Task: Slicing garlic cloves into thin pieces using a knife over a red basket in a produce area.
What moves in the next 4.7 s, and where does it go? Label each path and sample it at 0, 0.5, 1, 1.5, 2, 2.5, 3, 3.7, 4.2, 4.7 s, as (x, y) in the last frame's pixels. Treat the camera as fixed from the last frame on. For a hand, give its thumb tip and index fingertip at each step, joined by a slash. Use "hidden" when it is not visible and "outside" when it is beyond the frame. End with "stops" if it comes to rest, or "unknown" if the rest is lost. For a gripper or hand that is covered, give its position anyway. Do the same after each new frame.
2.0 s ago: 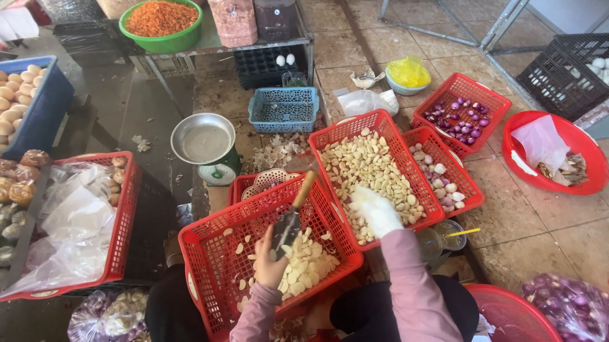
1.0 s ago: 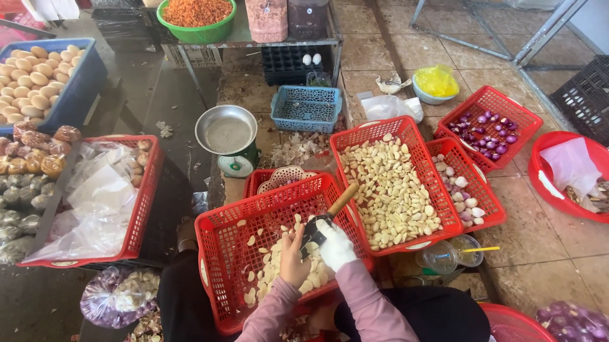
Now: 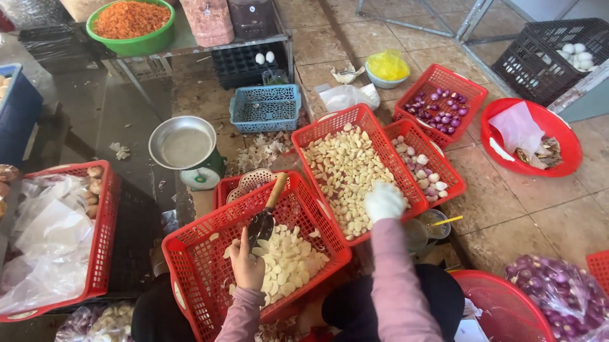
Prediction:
wooden-handled slicing knife: (265, 218) (271, 219) (293, 222) (283, 223) (282, 223) (281, 224) (275, 223) (263, 223) (255, 223) (263, 221)
left hand: (255, 259)/(246, 229) (260, 255)/(250, 229) (284, 264)/(272, 230) (270, 261)/(265, 230) (268, 260)/(262, 231) (267, 262)/(263, 231) (261, 259)/(254, 230) (254, 263)/(243, 232) (249, 264)/(234, 233) (260, 262)/(245, 229)
right hand: (372, 196)/(376, 187) (384, 196)/(388, 192) (286, 232)/(301, 219) (282, 225)/(276, 226) (279, 227)/(275, 231) (281, 227)/(278, 237) (270, 233)/(275, 238) (350, 183)/(355, 174) (338, 195)/(344, 197) (346, 192)/(349, 178)

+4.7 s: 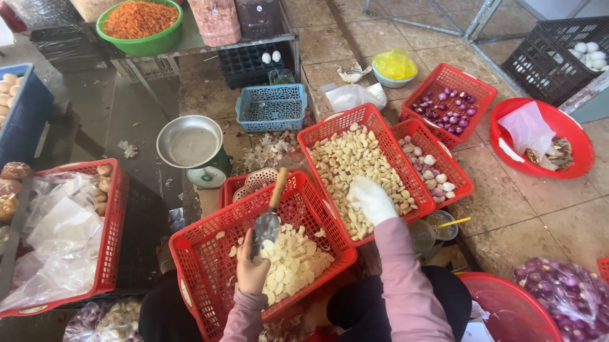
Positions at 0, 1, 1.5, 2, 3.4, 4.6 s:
wooden-handled slicing knife: (269, 220) (291, 224) (289, 222) (286, 224) (296, 225) (285, 224)
left hand: (266, 262)/(251, 229) (282, 264)/(272, 229) (274, 260)/(272, 227) (275, 257)/(269, 228) (283, 264)/(274, 227) (271, 261)/(267, 230)
right hand: (352, 192)/(355, 178) (294, 234)/(290, 224) (292, 225)/(286, 237) (290, 225)/(284, 229) (317, 210)/(316, 201) (285, 225)/(283, 235)

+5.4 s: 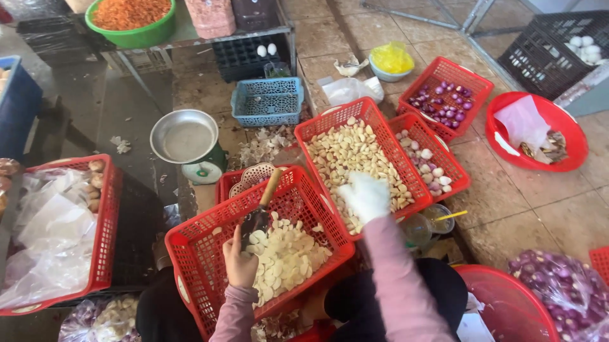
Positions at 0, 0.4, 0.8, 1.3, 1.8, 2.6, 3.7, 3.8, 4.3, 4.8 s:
wooden-handled slicing knife: (259, 216) (264, 217) (298, 217) (286, 216) (281, 219) (280, 216) (260, 215) stops
left hand: (247, 256)/(239, 226) (254, 259)/(244, 228) (286, 257)/(274, 220) (271, 255)/(266, 222) (267, 255)/(263, 223) (266, 255)/(262, 222) (254, 256)/(241, 225) stops
right hand: (343, 192)/(353, 190) (369, 200)/(372, 199) (295, 214)/(292, 216) (283, 220)/(278, 228) (279, 219)/(278, 226) (280, 218)/(277, 230) (373, 189)/(379, 179) (368, 195)/(370, 193) (347, 186)/(357, 188) (342, 191)/(352, 191)

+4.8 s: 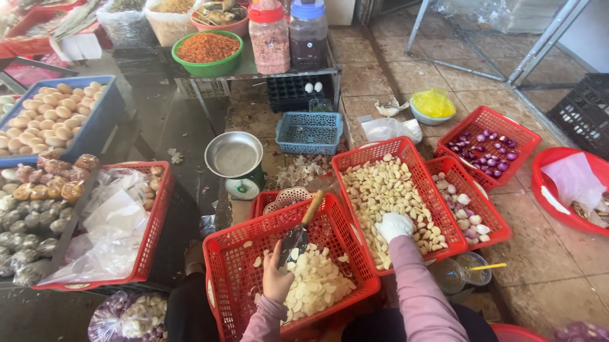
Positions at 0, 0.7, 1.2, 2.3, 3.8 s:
wooden-handled slicing knife: (298, 235) (302, 238) (306, 231) (331, 240) (302, 237)
peeled garlic clove: hidden (368, 227) (333, 249) hidden hidden
left hand: (285, 274)/(279, 239) (292, 276)/(283, 240) (294, 277)/(286, 240) (314, 278)/(309, 241) (286, 269)/(282, 240)
right hand: (379, 223)/(389, 225) (370, 228)/(367, 226) (343, 254)/(338, 248) (336, 225)/(328, 234) (335, 239)/(340, 230)

